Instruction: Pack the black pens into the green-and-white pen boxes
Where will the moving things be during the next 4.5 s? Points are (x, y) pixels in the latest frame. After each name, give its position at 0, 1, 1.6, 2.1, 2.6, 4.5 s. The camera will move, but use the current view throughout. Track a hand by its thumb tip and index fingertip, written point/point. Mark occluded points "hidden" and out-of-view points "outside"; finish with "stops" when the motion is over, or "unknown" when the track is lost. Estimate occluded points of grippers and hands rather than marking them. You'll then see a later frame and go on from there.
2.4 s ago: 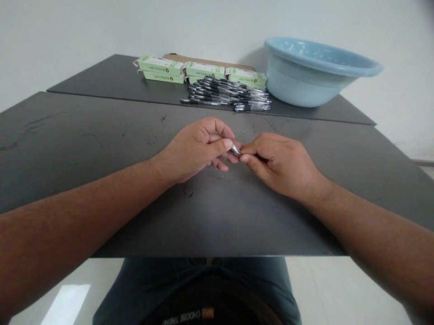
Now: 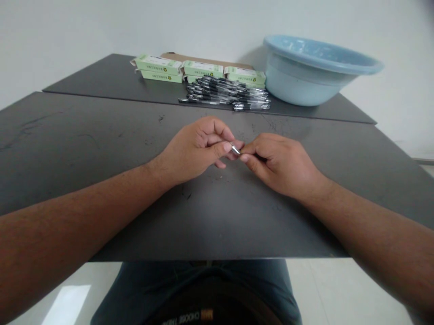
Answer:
clear pen cap: (235, 151) (211, 157) (215, 151) (214, 153) (213, 153) (222, 145)
uncapped black pen: hidden (247, 152) (231, 147) (239, 151) (242, 150) hidden
small black pen clip: hidden hidden hidden (241, 152) (237, 168) hidden
left hand: (235, 148)/(229, 142) (199, 142)/(209, 142) (215, 154)/(210, 153) (212, 153)/(210, 152) (209, 154)/(211, 151) (235, 142)/(230, 142)
right hand: (242, 158)/(242, 163) (255, 142)/(252, 145) (235, 146)/(232, 144) (249, 154)/(242, 149) (250, 153)/(246, 151) unknown

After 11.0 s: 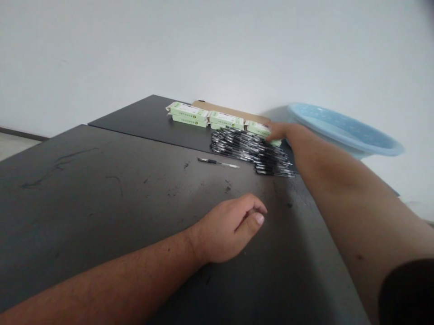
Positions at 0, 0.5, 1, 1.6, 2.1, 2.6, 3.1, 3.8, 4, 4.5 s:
green-and-white pen box: hidden (261, 121) (256, 99) (149, 161) (269, 173) (224, 181) (219, 180) (250, 207) stops
green-and-white pen box: (266, 134) (264, 131) (257, 116) (148, 181) (150, 176) stops
black pen: hidden hidden hidden hidden hidden hidden (267, 171) hidden hidden (297, 194)
left hand: (263, 216)/(265, 216) (264, 217)/(265, 217) (263, 217)/(265, 218) (255, 253)/(262, 240) (231, 182)/(242, 174) (232, 180)/(238, 173) (229, 173)/(233, 168) (267, 231)/(259, 195) (270, 232)/(262, 198) (265, 228)/(258, 203)

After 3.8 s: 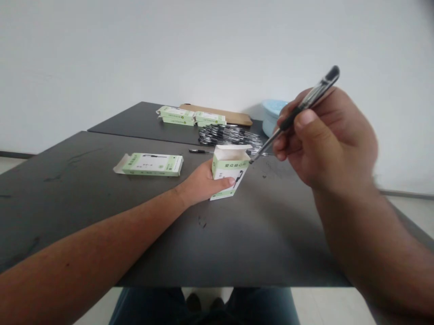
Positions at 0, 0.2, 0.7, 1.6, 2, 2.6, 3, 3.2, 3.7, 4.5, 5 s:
black pen: (296, 113) (263, 126) (242, 143) (230, 154) hidden hidden hidden hidden hidden hidden hidden
black pen: hidden hidden hidden hidden hidden hidden (282, 118) (292, 106) hidden hidden hidden
black pen: hidden hidden hidden hidden hidden hidden hidden hidden hidden (247, 151) (267, 136)
left hand: (239, 182)/(236, 165) (241, 181)/(237, 167) (238, 182)/(235, 171) (232, 170)/(216, 131) (228, 168)/(220, 154) (229, 173)/(212, 158) (231, 174)/(215, 159) stops
right hand: (297, 111)/(289, 115) (269, 122)/(263, 121) (239, 143)/(243, 143) (233, 155)/(229, 155) (275, 124)/(262, 129) (249, 157)/(246, 155) (280, 119)/(273, 118) (290, 108)/(283, 108) (264, 137)/(255, 131) (248, 154)/(246, 150) (265, 130)/(264, 128)

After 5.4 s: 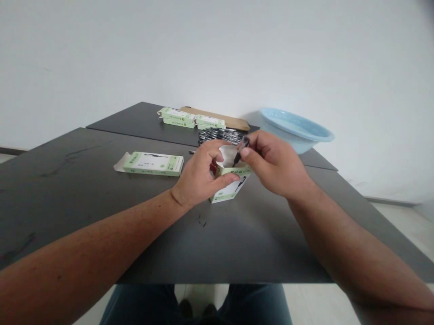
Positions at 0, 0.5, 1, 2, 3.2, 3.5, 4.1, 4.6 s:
green-and-white pen box: (230, 180) (232, 177) (232, 177) (229, 180) (230, 181) (233, 179) (241, 173) (245, 187)
black pen: hidden hidden hidden (240, 151) (238, 165) (239, 163) hidden hidden
left hand: (237, 179)/(221, 163) (236, 178)/(220, 162) (235, 178)/(220, 163) (238, 180)/(222, 163) (240, 183)/(230, 165) (238, 180)/(228, 163) (240, 181)/(239, 165) (239, 189)/(245, 175)
right hand: (241, 150)/(244, 152) (262, 138)/(256, 136) (245, 156)/(243, 153) (244, 158)/(243, 145) (242, 167)/(231, 163) (242, 175)/(249, 136) (235, 189)/(238, 177) (241, 188)/(236, 175)

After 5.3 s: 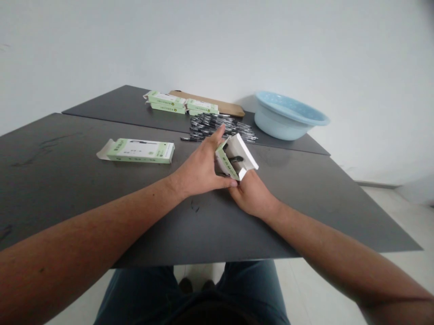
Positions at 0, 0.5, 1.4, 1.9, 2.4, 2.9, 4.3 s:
green-and-white pen box: (235, 159) (231, 169) (232, 152) (232, 161) (231, 168) (232, 176) (233, 164)
left hand: (231, 183)/(229, 129) (222, 175)/(238, 153) (226, 171)/(226, 137) (222, 175)/(231, 140) (221, 177)/(234, 144) (224, 182)/(238, 154) (223, 176)/(231, 145)
right hand: (226, 180)/(218, 164) (229, 184)/(219, 168) (241, 177)/(254, 136) (260, 169)/(272, 126) (271, 141)/(270, 114) (242, 137)/(238, 132) unknown

